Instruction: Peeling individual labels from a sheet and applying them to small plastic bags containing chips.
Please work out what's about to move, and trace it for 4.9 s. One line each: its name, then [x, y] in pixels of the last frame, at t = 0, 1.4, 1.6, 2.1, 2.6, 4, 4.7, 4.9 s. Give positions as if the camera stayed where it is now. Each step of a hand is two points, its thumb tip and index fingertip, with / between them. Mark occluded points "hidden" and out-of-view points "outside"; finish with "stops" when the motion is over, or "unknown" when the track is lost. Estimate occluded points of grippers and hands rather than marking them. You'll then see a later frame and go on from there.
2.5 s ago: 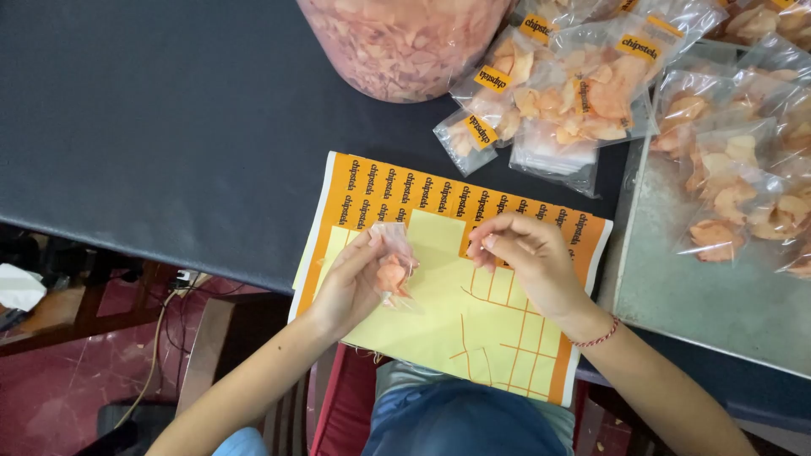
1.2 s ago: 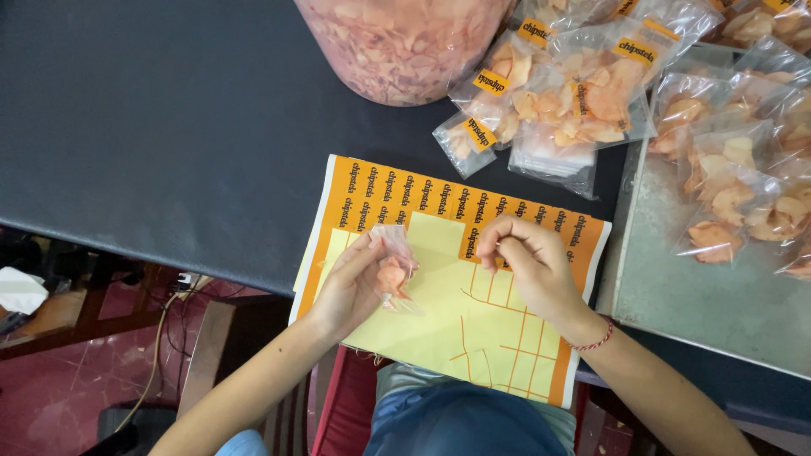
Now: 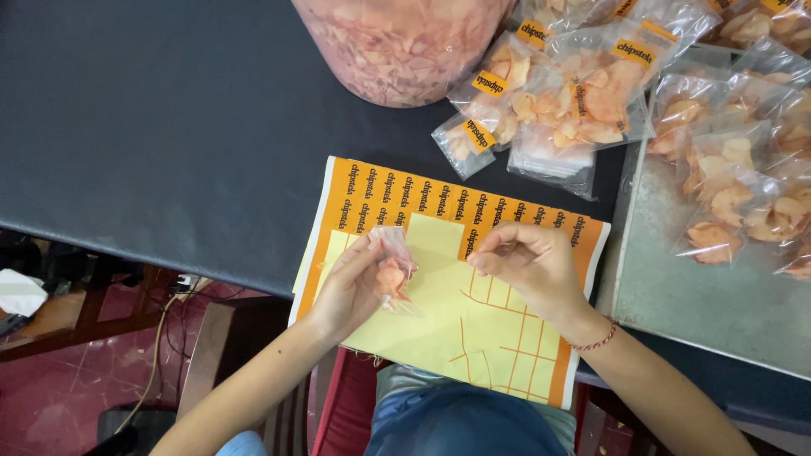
right hand: [471, 260]/[475, 256] [481, 249]/[476, 234] [473, 252]/[478, 236] [481, 240]/[467, 220] [466, 261]/[481, 251] [511, 212]/[479, 230] [477, 264]/[478, 260] [482, 261]/[476, 254]

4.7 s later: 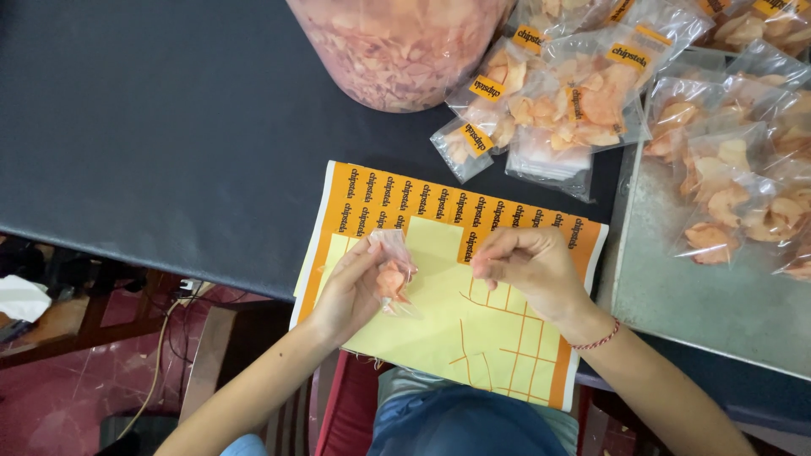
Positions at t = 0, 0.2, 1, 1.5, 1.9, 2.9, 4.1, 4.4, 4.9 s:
right hand: [475, 265]/[476, 262] [480, 263]/[473, 256] [484, 238]/[468, 222] [479, 248]/[468, 208] [475, 269]/[467, 229] [421, 374]/[415, 375] [466, 247]/[469, 250] [461, 252]/[462, 254] [466, 251]/[458, 255]

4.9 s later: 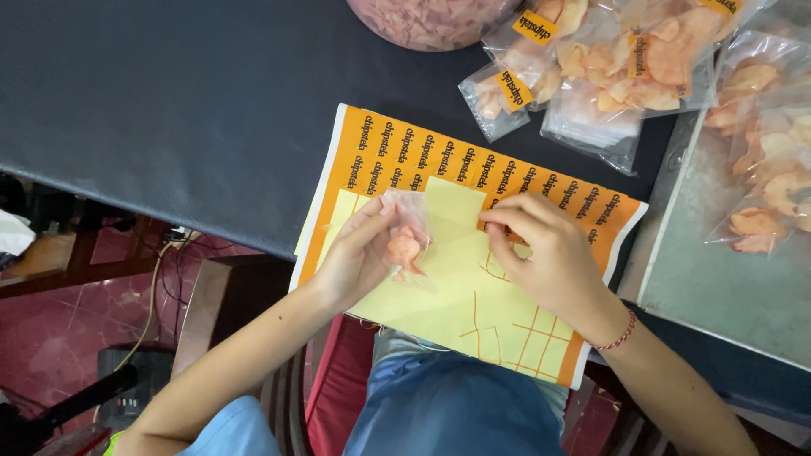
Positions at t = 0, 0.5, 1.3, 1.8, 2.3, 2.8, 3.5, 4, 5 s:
right hand: [492, 223]/[483, 227] [485, 229]/[486, 231] [513, 213]/[519, 218] [521, 215]/[501, 212] [489, 228]/[495, 220] [481, 225]/[492, 222] [506, 213]/[501, 219] [501, 232]/[483, 190] [502, 223]/[464, 197]

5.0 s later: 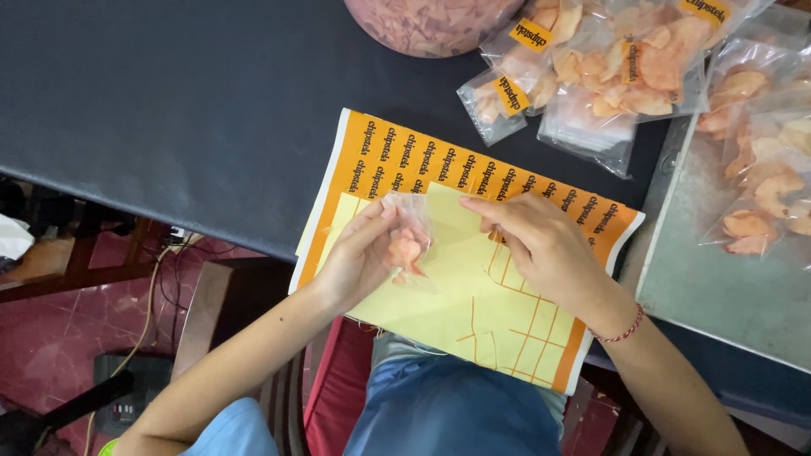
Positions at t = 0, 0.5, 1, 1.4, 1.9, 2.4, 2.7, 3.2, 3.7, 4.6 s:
small clear bag of chips: [407, 242] [406, 241] [407, 243] [408, 242] [407, 243] [408, 242] [407, 242] [423, 240] [441, 258] [435, 248]
orange chipstela label: [489, 222] [491, 215] [494, 220] [494, 216] [493, 214] [512, 210] [518, 207] [502, 230] [477, 211] [491, 177]
left hand: [393, 210]/[410, 207] [391, 209]/[407, 208] [392, 210]/[408, 209] [391, 210]/[407, 209] [392, 211]/[408, 208] [394, 211]/[408, 208] [393, 209]/[409, 208] [405, 219]/[419, 207] [439, 273]/[441, 242] [434, 274]/[428, 243]
right hand: [500, 225]/[463, 199] [506, 227]/[477, 186] [505, 225]/[500, 161] [504, 229]/[501, 162] [503, 231]/[501, 161] [516, 213]/[524, 151] [517, 216]/[540, 157] [520, 237]/[523, 234] [479, 265]/[488, 219] [482, 269]/[509, 186]

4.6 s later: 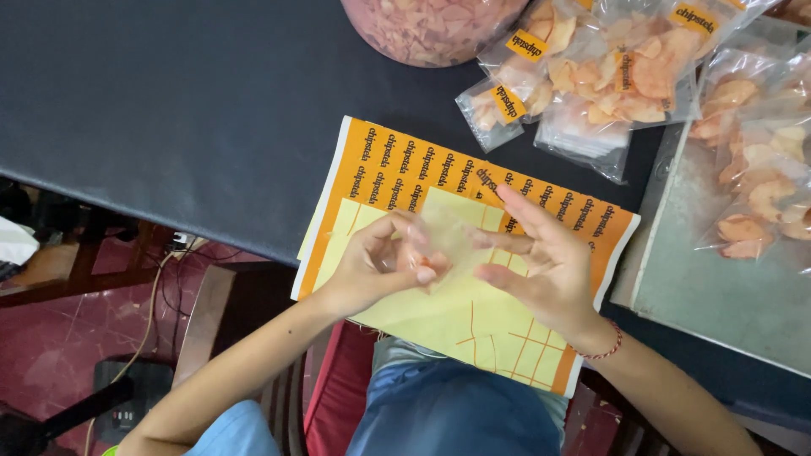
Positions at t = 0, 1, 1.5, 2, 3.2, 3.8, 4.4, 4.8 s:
small clear bag of chips: [435, 251] [443, 259] [443, 257] [447, 260] [451, 265] [447, 267] stops
orange chipstela label: [489, 181] [483, 242] [459, 256] [459, 263] [457, 267] [457, 272] [458, 274] [451, 274]
left hand: [434, 276]/[427, 246] [427, 244]/[441, 234] [421, 243]/[431, 239] [434, 261]/[436, 257] [448, 277]/[441, 270] [437, 287]/[426, 285] [433, 288]/[422, 295] [440, 283]/[428, 287]
right hand: [480, 270]/[506, 190] [497, 255]/[495, 234] [465, 264]/[461, 231] [465, 266]/[472, 225] [463, 270]/[470, 233] [457, 278]/[469, 256] [448, 282]/[480, 257] [466, 274]/[515, 230]

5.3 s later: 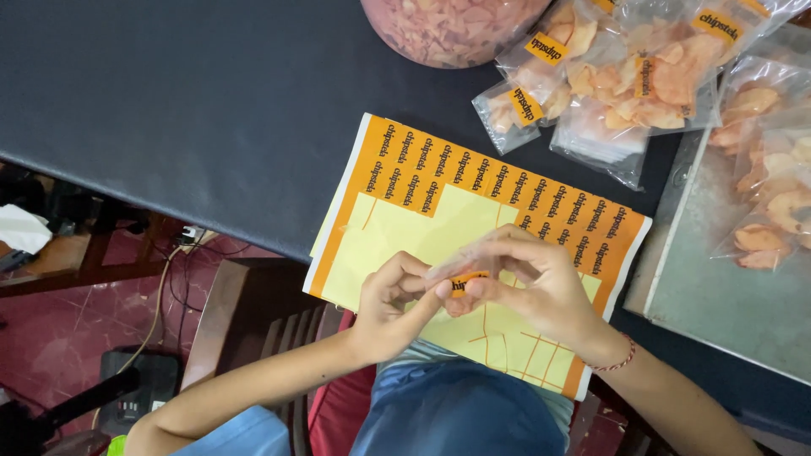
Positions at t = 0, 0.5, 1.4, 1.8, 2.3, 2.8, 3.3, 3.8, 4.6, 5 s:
small clear bag of chips: [463, 277] [461, 269] [638, 46] stops
orange chipstela label: [468, 282] [462, 273] [641, 32] stops
small clear bag of chips: [762, 239] [762, 239] [762, 239] [762, 239] [762, 239] [762, 239] outside [755, 180] [545, 217] [404, 219]
left hand: [449, 287]/[444, 281] [446, 270]/[445, 256] [465, 320]/[478, 266] [481, 337]/[493, 350] [673, 430]/[667, 409] [784, 275]/outside [793, 255]/outside [771, 216]/[754, 215] [575, 331]/[574, 203] [414, 234]/[424, 227]
right hand: [465, 288]/[463, 259] [477, 278]/[465, 251] [677, 183]/[746, 118] [681, 207]/[652, 264] [613, 209]/[616, 195] [611, 204]/[617, 203] [638, 191]/[642, 176] [776, 194]/[749, 218] [573, 245]/[589, 184] [539, 245]/[544, 236]

